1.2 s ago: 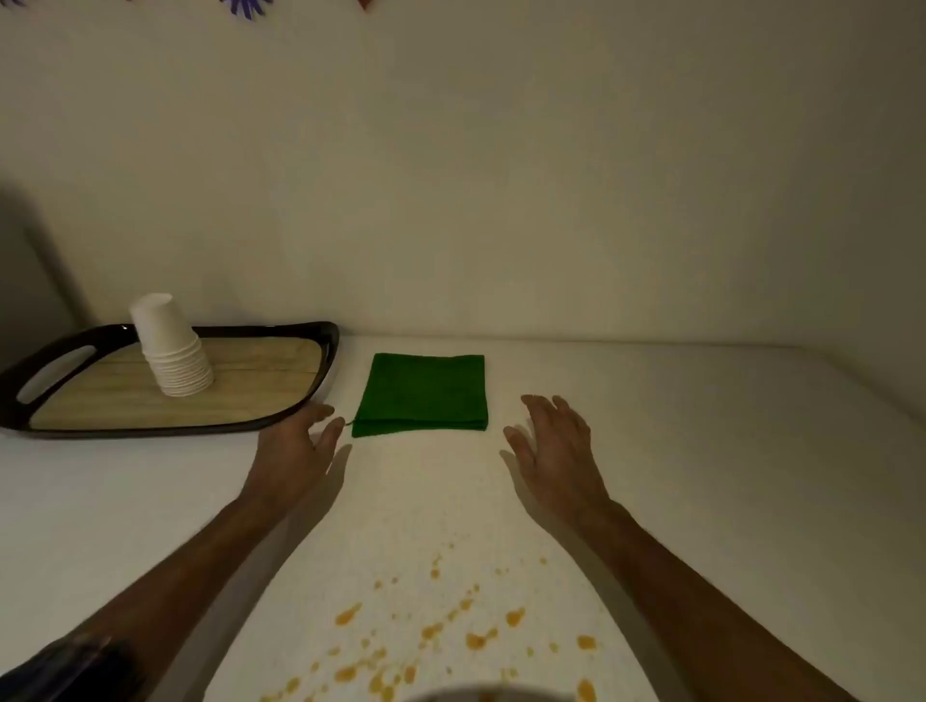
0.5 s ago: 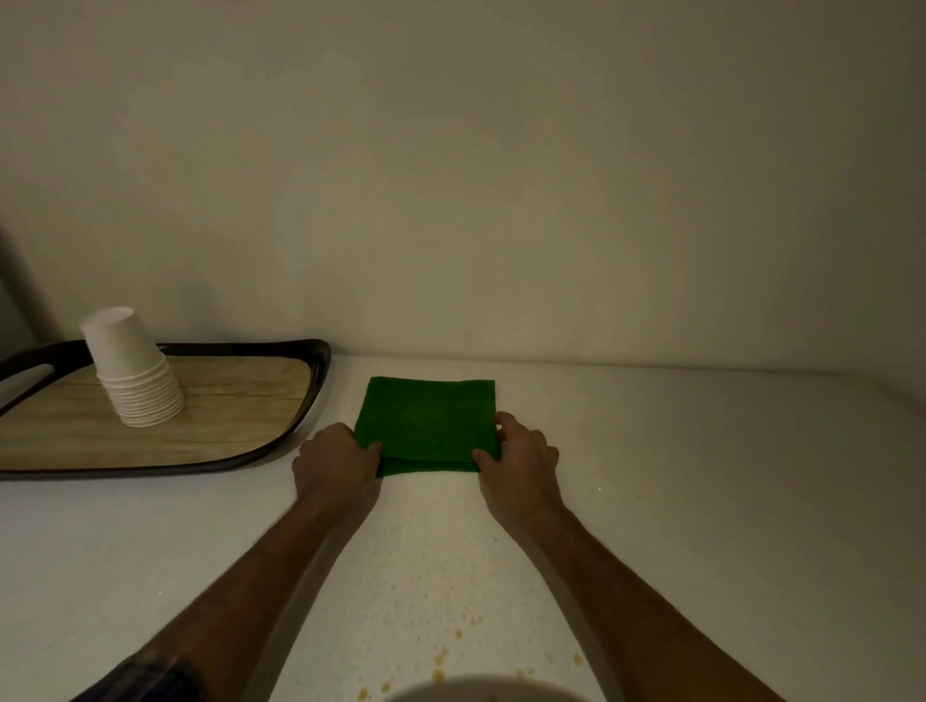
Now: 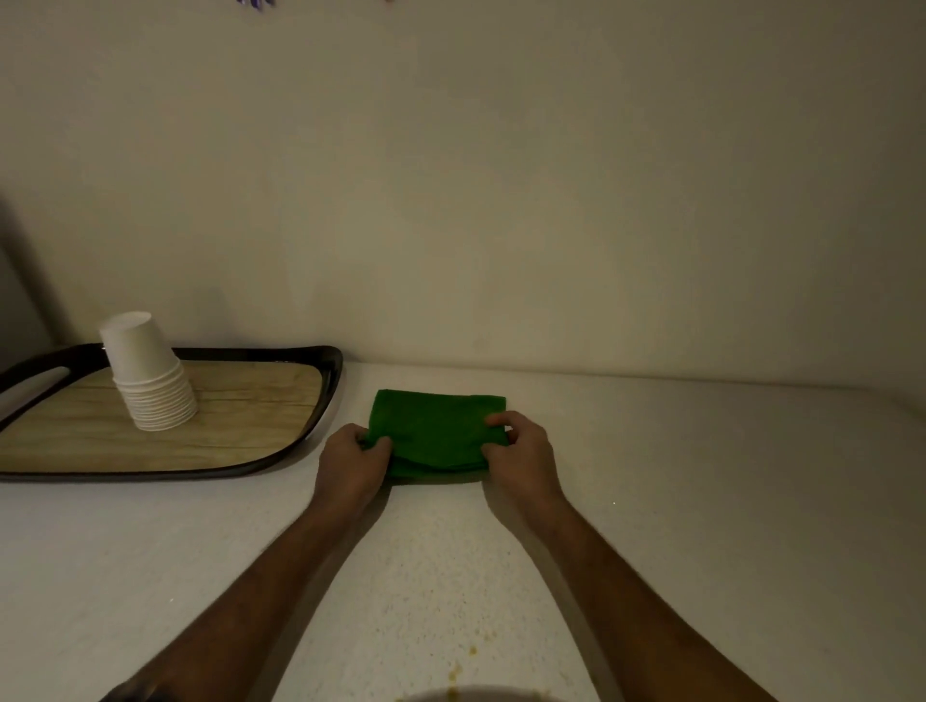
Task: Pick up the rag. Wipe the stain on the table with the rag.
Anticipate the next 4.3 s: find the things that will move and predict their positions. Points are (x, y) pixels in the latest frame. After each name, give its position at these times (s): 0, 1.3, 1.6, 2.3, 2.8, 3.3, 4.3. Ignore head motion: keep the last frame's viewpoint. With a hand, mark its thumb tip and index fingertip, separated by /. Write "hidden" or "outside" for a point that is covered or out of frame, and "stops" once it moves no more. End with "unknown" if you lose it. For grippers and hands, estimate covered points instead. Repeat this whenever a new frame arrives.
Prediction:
folded green rag: (437, 433) outside outside outside hidden outside outside
left hand: (387, 439)/(382, 444) outside outside outside outside outside outside
right hand: (496, 455)/(487, 422) outside outside outside unknown

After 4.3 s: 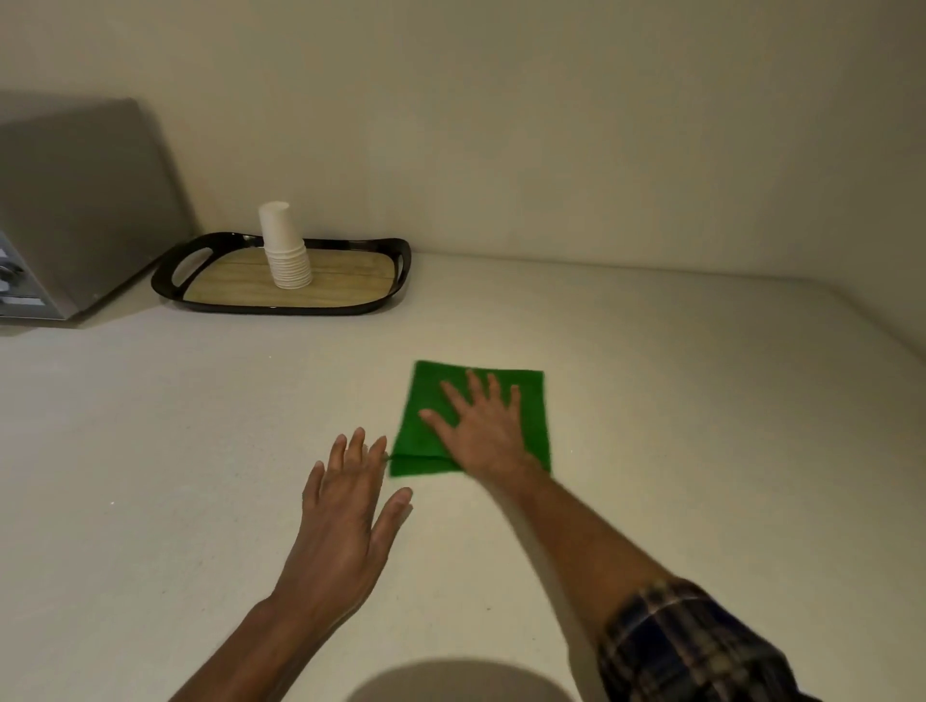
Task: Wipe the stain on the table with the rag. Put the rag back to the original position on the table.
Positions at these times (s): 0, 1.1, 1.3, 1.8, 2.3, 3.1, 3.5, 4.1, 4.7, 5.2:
folded green rag: (473, 418) (436, 497) (431, 426) (604, 404) (640, 575) (469, 534) (477, 532) (483, 531) (484, 399) (476, 289)
left hand: (398, 492)/(381, 435) (397, 471)/(381, 422) (401, 460)/(381, 412) (414, 473)/(395, 430) (414, 473)/(395, 434) (419, 494)/(410, 474) (443, 463)/(430, 436) (429, 456)/(430, 454) (417, 344)/(416, 336) (426, 243)/(424, 234)
right hand: (424, 408)/(446, 382) (375, 501)/(383, 442) (378, 425)/(395, 387) (560, 383)/(584, 365) (577, 552)/(599, 494) (514, 496)/(524, 467) (554, 485)/(557, 449) (558, 475)/(564, 474) (563, 349)/(563, 326) (544, 258)/(546, 254)

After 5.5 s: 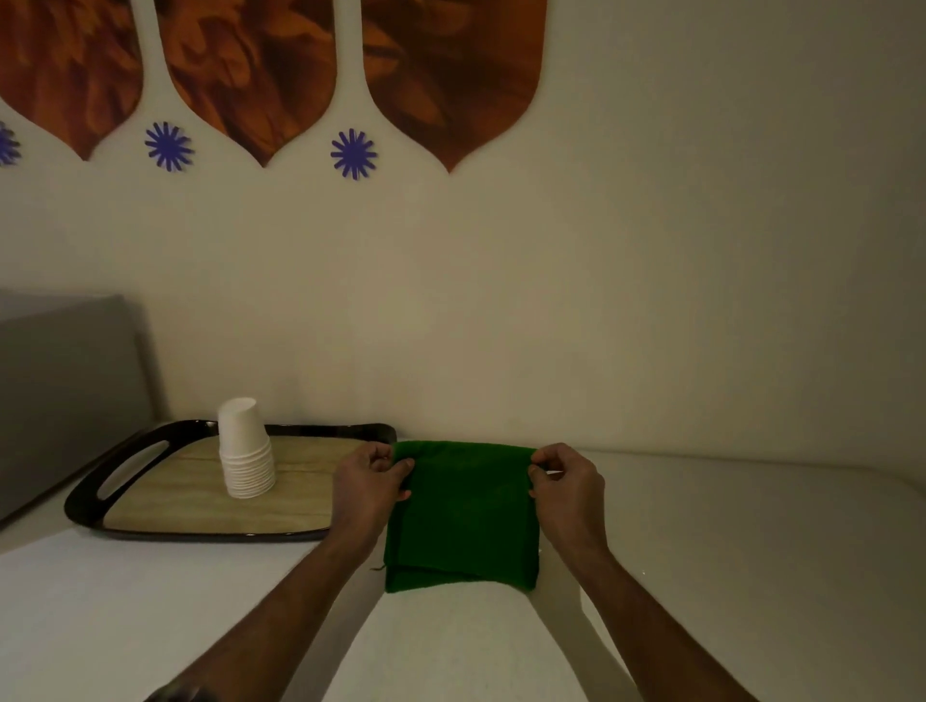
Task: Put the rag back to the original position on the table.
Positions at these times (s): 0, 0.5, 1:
left hand: (409, 461)/(404, 457) (425, 460)/(416, 443) (432, 493)/(436, 480)
right hand: (536, 470)/(529, 463) (517, 471)/(520, 449) (501, 492)/(506, 479)

